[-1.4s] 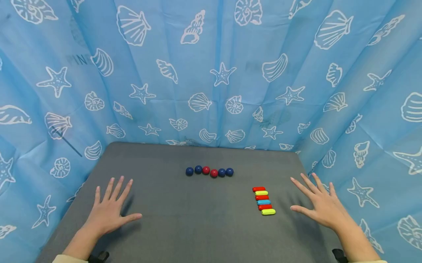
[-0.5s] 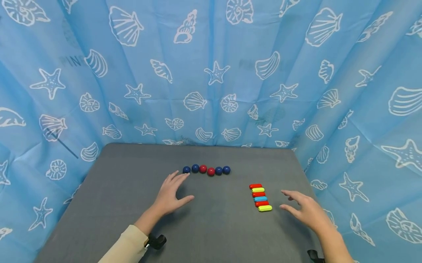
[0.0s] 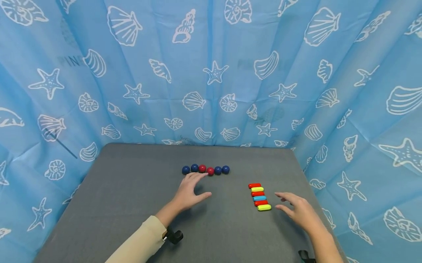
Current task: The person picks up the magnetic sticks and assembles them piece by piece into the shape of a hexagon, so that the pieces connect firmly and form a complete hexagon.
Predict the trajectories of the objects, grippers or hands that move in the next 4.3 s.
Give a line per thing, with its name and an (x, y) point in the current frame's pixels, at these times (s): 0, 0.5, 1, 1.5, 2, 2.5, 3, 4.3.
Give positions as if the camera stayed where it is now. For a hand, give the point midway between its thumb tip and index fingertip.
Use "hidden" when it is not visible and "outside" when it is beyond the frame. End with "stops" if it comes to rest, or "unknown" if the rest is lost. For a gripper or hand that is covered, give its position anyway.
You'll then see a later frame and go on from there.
dark blue magnetic ball: (226, 169) (226, 169) (226, 169) (227, 169) (229, 174) (223, 183) (196, 196) (185, 212)
left hand: (214, 183) (230, 178) (236, 173) (234, 170) (235, 173) (229, 183) (203, 197) (192, 212)
right hand: (280, 201) (276, 203) (273, 206) (273, 208) (272, 207) (270, 208) (269, 207) (267, 214)

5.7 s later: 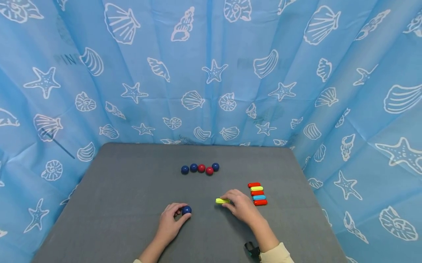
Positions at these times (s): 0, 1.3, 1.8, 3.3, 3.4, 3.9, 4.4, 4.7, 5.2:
yellow magnetic stick: (223, 201) (197, 209) (195, 210) stops
dark blue magnetic ball: (216, 167) (216, 167) (216, 167) (215, 166) (215, 166) (219, 167) (217, 173) (214, 179) (208, 193)
right hand: (226, 203) (202, 210) (202, 207) (219, 166) (218, 166) (222, 167) (220, 173) (217, 179) (212, 193)

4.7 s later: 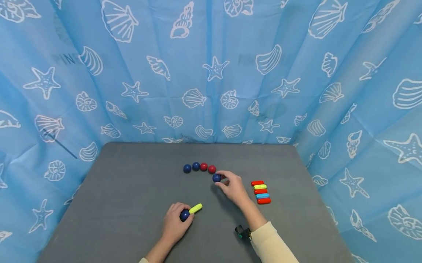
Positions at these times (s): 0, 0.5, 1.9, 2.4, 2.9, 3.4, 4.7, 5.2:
dark blue magnetic ball: (185, 215) (184, 215) (188, 215) (192, 225) stops
yellow magnetic stick: (196, 208) (195, 209) (198, 208) (198, 215) stops
dark blue magnetic ball: (216, 178) (211, 192) (206, 199) (203, 202) (201, 201) stops
left hand: (196, 212) (196, 212) (200, 211) (206, 201) (205, 202) (206, 200) (204, 204) (203, 203)
right hand: (220, 179) (215, 192) (210, 199) (210, 201) (220, 196) (237, 193) (267, 204) (261, 202)

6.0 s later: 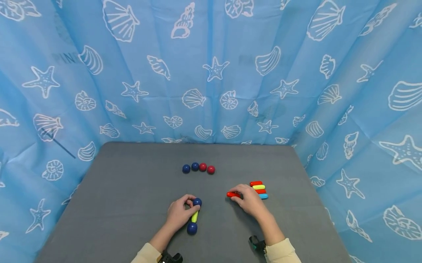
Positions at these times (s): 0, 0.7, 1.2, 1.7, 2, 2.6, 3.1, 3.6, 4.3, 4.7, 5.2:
dark blue magnetic ball: (192, 228) (192, 228) (192, 228) (193, 228) (194, 229) (193, 231) (198, 232) stops
red magnetic stick: (233, 195) (217, 195) (209, 197) (207, 198) (207, 199) (205, 201) (204, 200) stops
right hand: (234, 196) (218, 195) (211, 198) (209, 199) (210, 199) (211, 200) (210, 198) (213, 190) (218, 168) (215, 168) (215, 170)

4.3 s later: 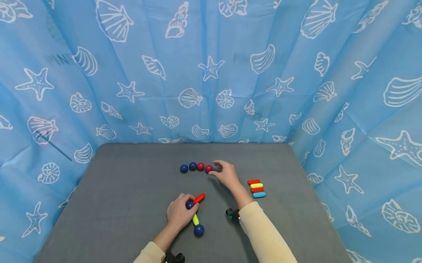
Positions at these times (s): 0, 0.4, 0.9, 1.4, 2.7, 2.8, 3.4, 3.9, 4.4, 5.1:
dark blue magnetic ball: (198, 230) (199, 231) (199, 231) (199, 231) (198, 231) (198, 231) (201, 233) (202, 239) stops
yellow magnetic stick: (195, 219) (195, 220) (195, 220) (195, 220) (194, 220) (195, 220) (196, 221) (195, 228) stops
red magnetic ball: (208, 169) (208, 170) (210, 170) (212, 175) (210, 191) (209, 191) (205, 193) (201, 197) stops
right hand: (216, 168) (212, 168) (212, 170) (215, 175) (213, 191) (212, 192) (210, 193) (207, 197) (212, 179) (209, 164)

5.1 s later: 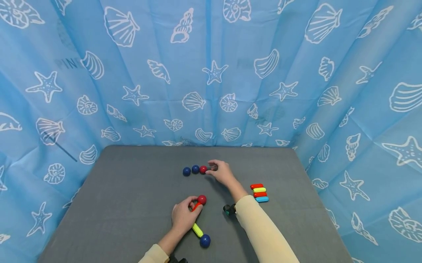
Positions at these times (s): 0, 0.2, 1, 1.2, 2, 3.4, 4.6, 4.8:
light blue magnetic stick: (262, 199) (262, 199) (262, 199) (262, 199) (262, 199) (263, 202) (222, 195) (215, 195)
right hand: (211, 167) (209, 168) (209, 171) (209, 171) (227, 177) (267, 204) (225, 197) (218, 196)

